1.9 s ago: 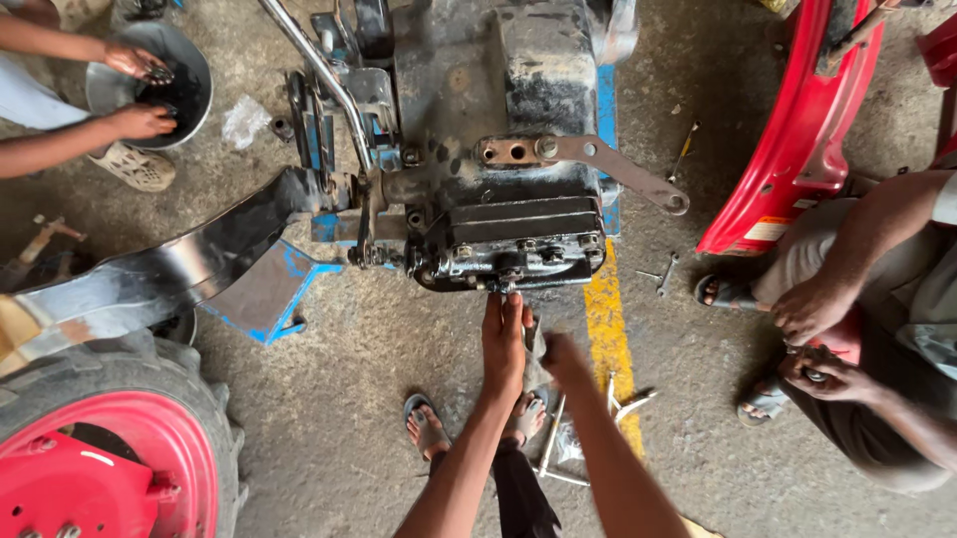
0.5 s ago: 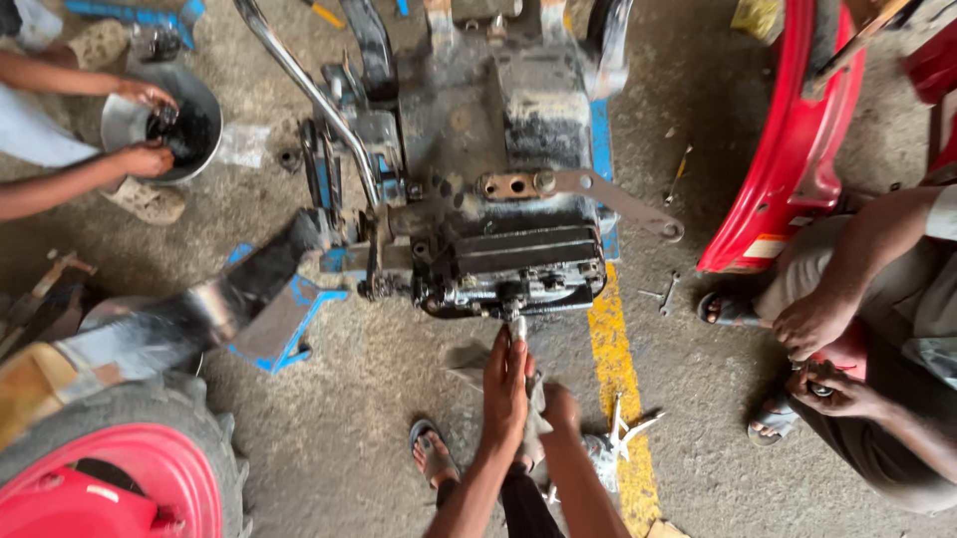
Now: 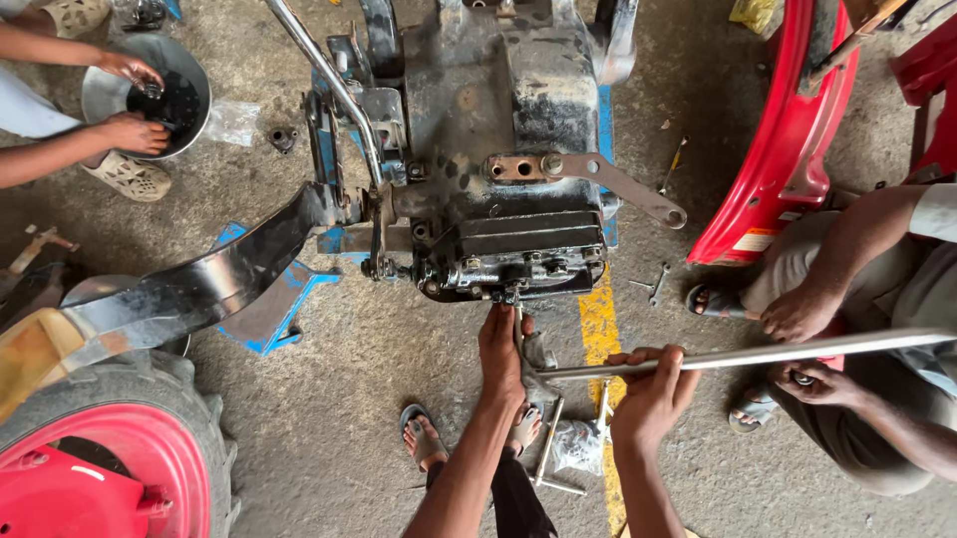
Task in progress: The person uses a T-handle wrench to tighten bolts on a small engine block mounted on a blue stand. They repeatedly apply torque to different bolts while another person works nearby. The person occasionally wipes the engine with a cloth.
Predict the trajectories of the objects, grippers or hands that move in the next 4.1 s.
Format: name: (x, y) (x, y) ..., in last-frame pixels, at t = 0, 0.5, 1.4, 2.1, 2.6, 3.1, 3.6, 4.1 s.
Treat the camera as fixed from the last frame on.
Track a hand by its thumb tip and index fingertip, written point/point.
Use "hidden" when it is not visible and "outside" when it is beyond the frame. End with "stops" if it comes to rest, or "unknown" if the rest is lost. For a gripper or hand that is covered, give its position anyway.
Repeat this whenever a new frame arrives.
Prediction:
long L-shaped steel socket wrench: (688, 360) (610, 371) (656, 342) (634, 349) (626, 351) (626, 348) (629, 349) (635, 350)
small gray cloth rag: (537, 366) (545, 385) (540, 358) (548, 364) (550, 366) (543, 378) (565, 374) (575, 364)
left hand: (509, 309)/(521, 311) (512, 320)/(514, 307) (508, 297)/(518, 299) (494, 312)/(508, 312) (481, 343)/(488, 335) (491, 363)/(498, 360) (504, 317)/(515, 310) (518, 305)/(513, 302)
right hand: (674, 355)/(663, 355) (625, 350)/(615, 353) (673, 342)/(676, 337) (647, 335)/(647, 338) (630, 347)/(649, 348) (638, 342)/(651, 340) (632, 331)/(647, 340) (624, 334)/(638, 340)

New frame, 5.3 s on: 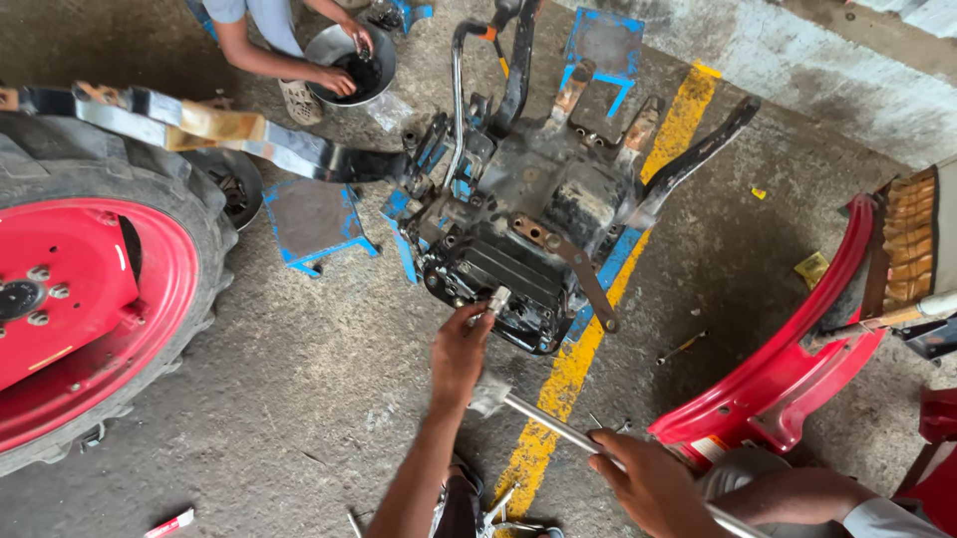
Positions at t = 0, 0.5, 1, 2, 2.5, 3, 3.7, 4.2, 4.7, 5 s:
long L-shaped steel socket wrench: (576, 436) (504, 327) (524, 345) (536, 440) (535, 432) (530, 442) (549, 450) (526, 460) (510, 442) (501, 449)
small gray cloth rag: (487, 393) hidden hidden (469, 402) (478, 399) (449, 395) (433, 390) (436, 397) (427, 393) (423, 405)
left hand: (490, 315)/(490, 311) (494, 333)/(496, 334) (387, 371)/(385, 367) (468, 338)/(457, 328) (470, 348)/(457, 323) (444, 326)/(437, 308) (440, 312)/(432, 315) (440, 323)/(424, 310) (433, 327)/(419, 300) (430, 327)/(421, 301)
right hand: (587, 458)/(586, 434) (524, 368)/(530, 356) unknown

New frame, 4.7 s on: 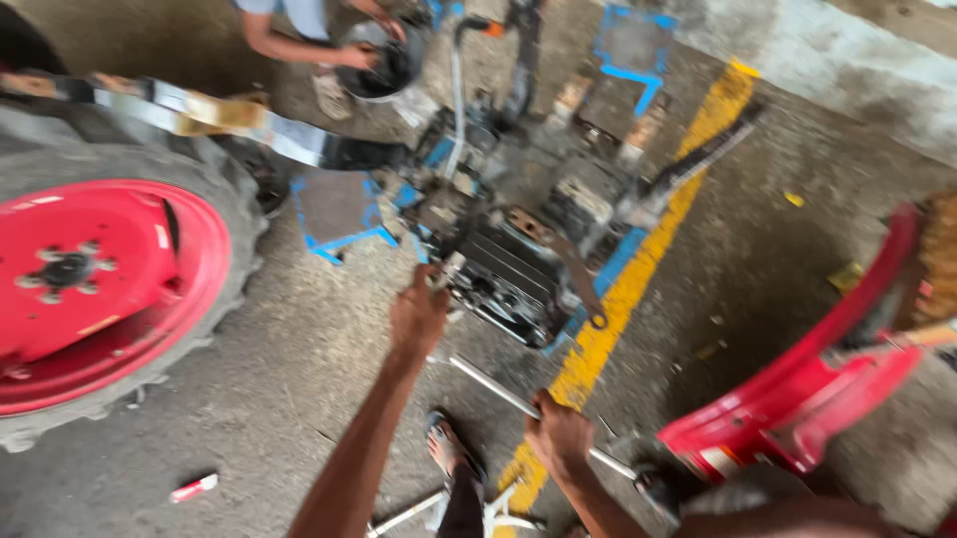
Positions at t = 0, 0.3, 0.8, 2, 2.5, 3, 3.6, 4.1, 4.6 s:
long L-shaped steel socket wrench: (511, 399) (503, 407) (590, 487) (583, 464) (567, 459) (594, 455) (581, 442) (551, 425) (525, 416)
small gray cloth rag: (440, 351) (437, 364) (496, 413) (511, 406) (509, 413) (519, 396) (526, 388) (520, 387) (503, 388)
left hand: (447, 295)/(436, 272) (444, 297)/(438, 274) (500, 361)/(497, 352) (510, 368)/(498, 348) (511, 362)/(504, 346) (521, 328)/(514, 327) (525, 323)/(519, 325) (522, 320)/(505, 301) (503, 319)/(504, 296)
right hand: (535, 409)/(537, 404) (517, 415)/(524, 408) (597, 502)/(614, 505) (601, 479)/(602, 470) (587, 480)/(592, 469) (616, 485)/(625, 480) (601, 460)/(608, 464) (560, 429)/(562, 433) (533, 423)/(535, 423)

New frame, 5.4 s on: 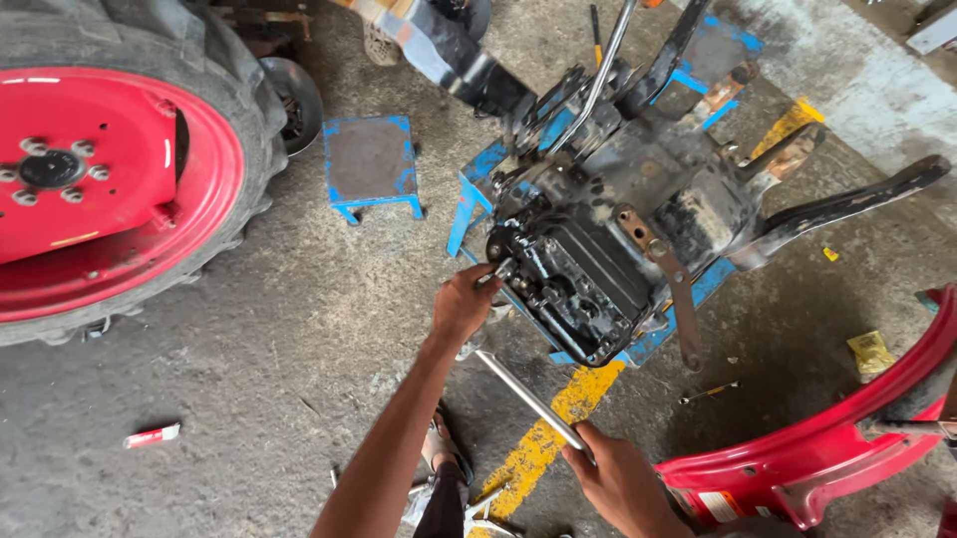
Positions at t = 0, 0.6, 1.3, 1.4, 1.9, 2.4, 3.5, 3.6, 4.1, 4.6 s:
long L-shaped steel socket wrench: (535, 405) (528, 407) (500, 387) (504, 390) (540, 414) (558, 417) (541, 416) (545, 416) (547, 413) (545, 425)
small gray cloth rag: (473, 344) (483, 339) (482, 345) (483, 346) (467, 343) (466, 342) (446, 358) (438, 376) (584, 445) hidden
left hand: (497, 279)/(493, 267) (501, 282)/(497, 272) (492, 285)/(490, 270) (491, 287)/(488, 269) (488, 277)/(492, 273) (490, 280)/(488, 286) (446, 309)/(449, 306) (432, 327)/(443, 325) (574, 468)/(567, 431) (455, 380)/(461, 368)
right hand: (566, 449)/(575, 443) (561, 449)/(562, 446) (508, 398)/(510, 405) (511, 404)/(514, 410) (589, 477)/(586, 454) (595, 455)/(599, 438) (570, 446)/(583, 430) (569, 449)/(591, 425) (571, 455)/(572, 426) (536, 473)/(552, 428)

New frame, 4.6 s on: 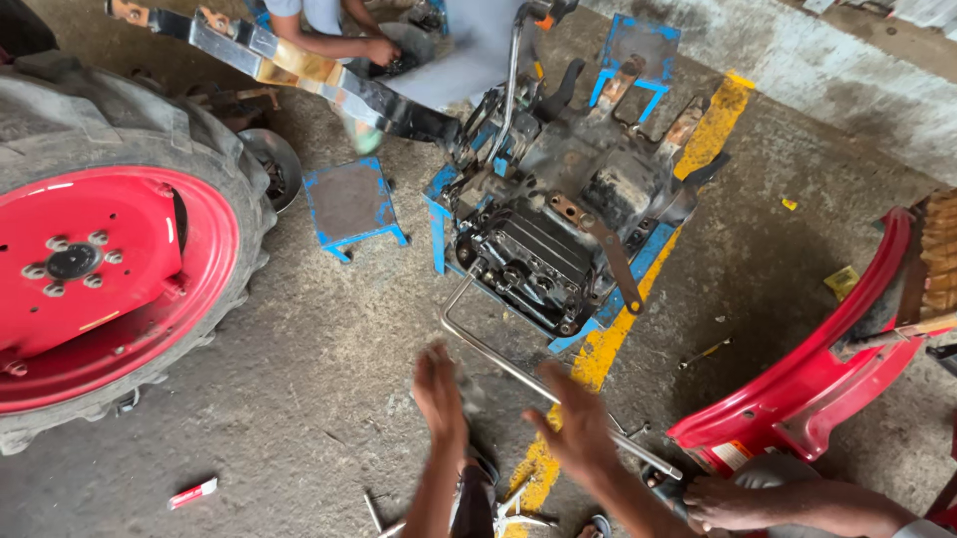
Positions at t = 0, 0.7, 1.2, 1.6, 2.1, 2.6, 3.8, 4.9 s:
long L-shaped steel socket wrench: (531, 383) (523, 391) (525, 396) (514, 385) (518, 380) (533, 375) (517, 375) (500, 368)
left hand: (448, 360)/(453, 351) (470, 295)/(451, 305) (460, 302)/(451, 302) (474, 280)/(456, 309) (465, 293)/(462, 271) (462, 273)/(460, 262) (466, 275)/(459, 266) (449, 263)/(448, 275)
right hand: (529, 424)/(539, 385) (572, 423)/(571, 418) (570, 423)/(570, 421) (564, 421)/(566, 415) (554, 415)/(567, 411) (575, 419)/(587, 418) (573, 422)/(567, 416) (546, 407)/(549, 408)

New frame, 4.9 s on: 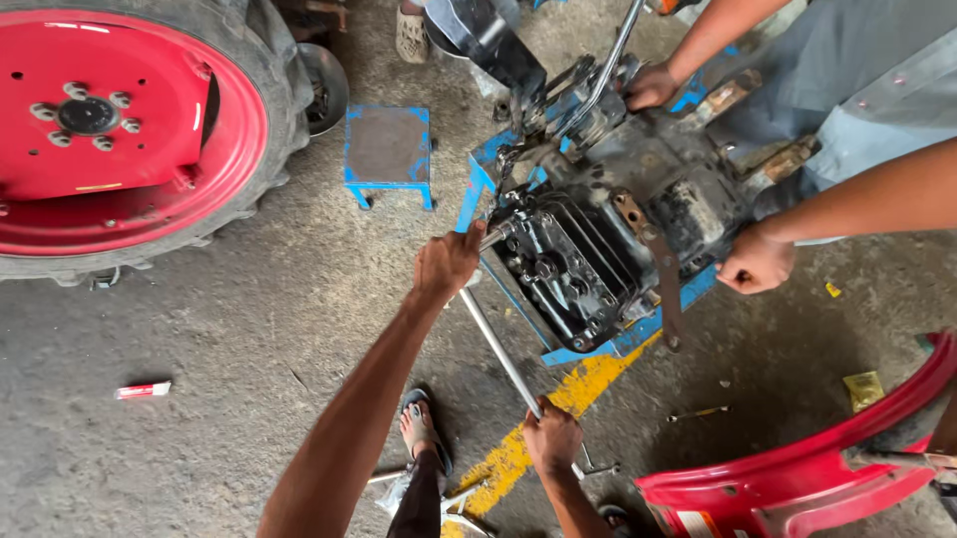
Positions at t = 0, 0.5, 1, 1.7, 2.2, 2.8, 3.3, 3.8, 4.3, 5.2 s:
long L-shaped steel socket wrench: (501, 356) (497, 348) (558, 438) (571, 442) (550, 422) (551, 414) (585, 448) (603, 448) (600, 436) (607, 437)
small gray cloth rag: (471, 278) (473, 283) (493, 376) (532, 376) (529, 384) (531, 380) (525, 381) (529, 377) (534, 376) hidden
left hand: (483, 230)/(475, 243) (490, 240)/(473, 256) (510, 322)/(518, 319) (549, 332)/(538, 335) (559, 334)/(523, 362) (559, 341)/(551, 330) (543, 329)/(544, 323) (537, 319)/(539, 317) (540, 318)/(539, 318) (647, 453)/(649, 456)
right hand: (535, 408)/(537, 411) (530, 397)/(534, 391) (596, 509)/(609, 510) (589, 486)/(584, 484) (558, 453)/(558, 455) (556, 451)/(558, 450) (625, 523)/(635, 518) (659, 530)/(652, 490) (611, 475)/(628, 474) (657, 501)/(664, 499)

